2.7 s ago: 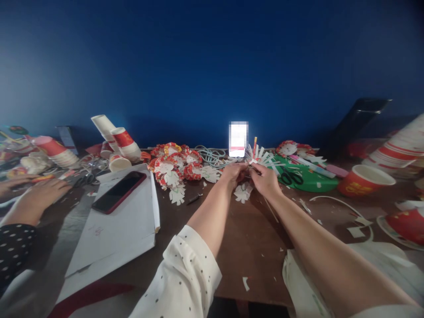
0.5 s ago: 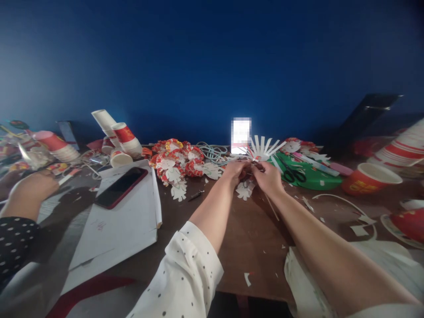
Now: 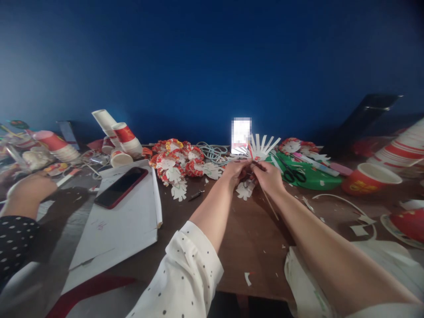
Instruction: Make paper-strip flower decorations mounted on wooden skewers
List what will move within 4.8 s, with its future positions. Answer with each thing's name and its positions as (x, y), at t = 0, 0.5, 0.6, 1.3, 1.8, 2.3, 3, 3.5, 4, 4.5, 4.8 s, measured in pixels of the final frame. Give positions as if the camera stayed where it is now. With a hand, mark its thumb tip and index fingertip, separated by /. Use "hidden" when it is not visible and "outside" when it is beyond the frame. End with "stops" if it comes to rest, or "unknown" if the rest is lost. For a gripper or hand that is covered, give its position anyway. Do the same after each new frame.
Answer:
left hand: (255, 158)/(251, 161) (255, 156)/(251, 162) (254, 156)/(250, 162) (252, 157)/(249, 159) (252, 157)/(248, 159) (252, 155)/(247, 159) (245, 156)/(242, 159) (243, 162)/(244, 162) (250, 167)/(250, 165) stops
right hand: (250, 164)/(250, 167) (249, 166)/(246, 165) (248, 166)/(246, 164) (250, 163)/(248, 159) (251, 164)/(248, 158) (255, 163)/(251, 159) (262, 162)/(259, 158) (266, 172)/(264, 176) (251, 170)/(247, 166) stops

